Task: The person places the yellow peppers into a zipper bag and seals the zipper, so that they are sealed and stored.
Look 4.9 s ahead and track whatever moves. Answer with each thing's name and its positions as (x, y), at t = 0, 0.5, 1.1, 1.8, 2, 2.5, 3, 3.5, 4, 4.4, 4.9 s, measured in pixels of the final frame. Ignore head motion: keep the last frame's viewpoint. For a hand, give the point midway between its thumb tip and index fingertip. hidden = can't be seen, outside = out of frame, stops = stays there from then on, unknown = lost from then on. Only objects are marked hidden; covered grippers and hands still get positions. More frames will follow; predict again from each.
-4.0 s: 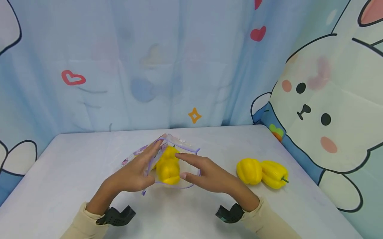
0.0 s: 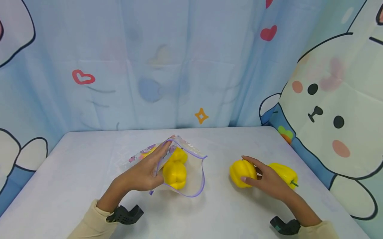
clear zipper bag with purple seal: (171, 165) (171, 166) (171, 166) (169, 165) (168, 164) (167, 164) (167, 164) (166, 162) (165, 160) stops
yellow bell pepper: (243, 173) (239, 167) (225, 167) (204, 180) (197, 181) (191, 177) (187, 174) (182, 172) (182, 167) stops
right hand: (250, 164) (248, 159) (235, 160) (212, 171) (205, 173) (199, 172) (195, 169) (190, 167) (195, 163) (197, 157) (196, 157)

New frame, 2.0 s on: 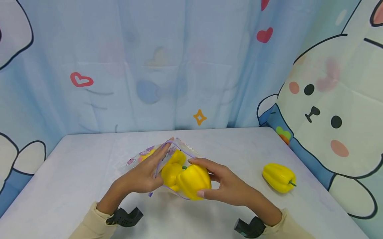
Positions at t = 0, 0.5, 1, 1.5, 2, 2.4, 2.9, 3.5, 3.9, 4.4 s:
yellow bell pepper: (194, 182) (188, 178) (184, 176) (180, 173) (180, 169) (181, 165) (181, 168) (182, 167) (185, 173) (185, 173)
right hand: (203, 174) (197, 173) (193, 170) (188, 168) (193, 164) (196, 158) (195, 159) (200, 164) (207, 167) (222, 171)

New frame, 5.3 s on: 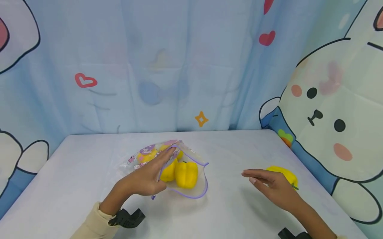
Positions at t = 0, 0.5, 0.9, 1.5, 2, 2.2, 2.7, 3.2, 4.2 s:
yellow bell pepper: (284, 176) (284, 176) (284, 176) (279, 180) (278, 180) (275, 180) (259, 178) (239, 173) (211, 177)
right hand: (255, 173) (274, 167) (282, 164) (284, 173) (284, 174) (281, 173) (265, 171) (247, 168) (224, 170)

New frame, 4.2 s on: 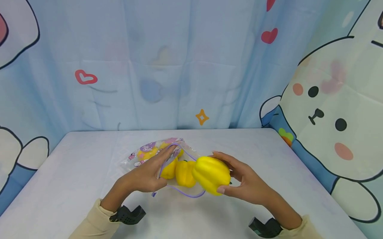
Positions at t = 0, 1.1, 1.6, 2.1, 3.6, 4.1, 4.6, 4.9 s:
yellow bell pepper: (211, 175) (190, 180) (186, 176) (181, 169) (176, 175) (176, 175) (171, 174) (172, 171)
right hand: (224, 168) (203, 177) (198, 173) (192, 165) (211, 151) (208, 156) (217, 148) (221, 146)

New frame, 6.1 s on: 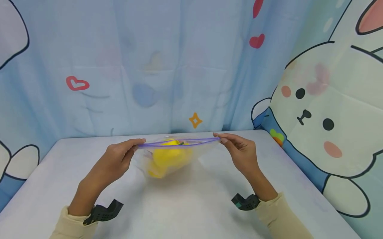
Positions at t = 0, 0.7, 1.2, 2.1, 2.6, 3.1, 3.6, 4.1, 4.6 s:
clear zipper bag with purple seal: (172, 158) (181, 168) (181, 166) (179, 161) stops
yellow bell pepper: (169, 154) (173, 166) (174, 161) (170, 157) stops
left hand: (153, 146) (147, 142) (163, 148) (160, 144) (160, 144) (161, 144) (161, 145) (155, 144) (153, 141)
right hand: (230, 138) (246, 135) (246, 132) (251, 124) (201, 125) (158, 122) (146, 131) stops

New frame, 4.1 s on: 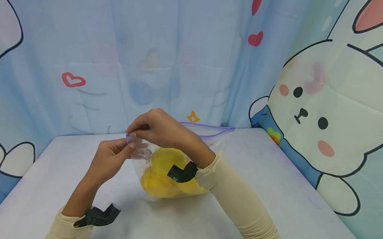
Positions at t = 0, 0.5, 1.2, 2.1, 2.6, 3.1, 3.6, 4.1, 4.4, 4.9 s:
clear zipper bag with purple seal: (177, 163) (177, 164) (175, 163) (169, 161) (167, 159) (170, 157) (170, 153) (167, 154) (168, 158) (169, 163)
yellow bell pepper: (168, 161) (168, 161) (166, 159) (161, 155) (159, 154) (161, 150) (161, 141) (161, 136) (163, 140) (162, 144)
left hand: (152, 144) (151, 142) (148, 142) (142, 138) (139, 136) (150, 144) (158, 147) (157, 142) (162, 148) (162, 153)
right hand: (143, 135) (145, 134) (160, 132) (200, 125) (220, 120) (222, 118) (215, 136) (202, 150) (198, 154) (200, 155)

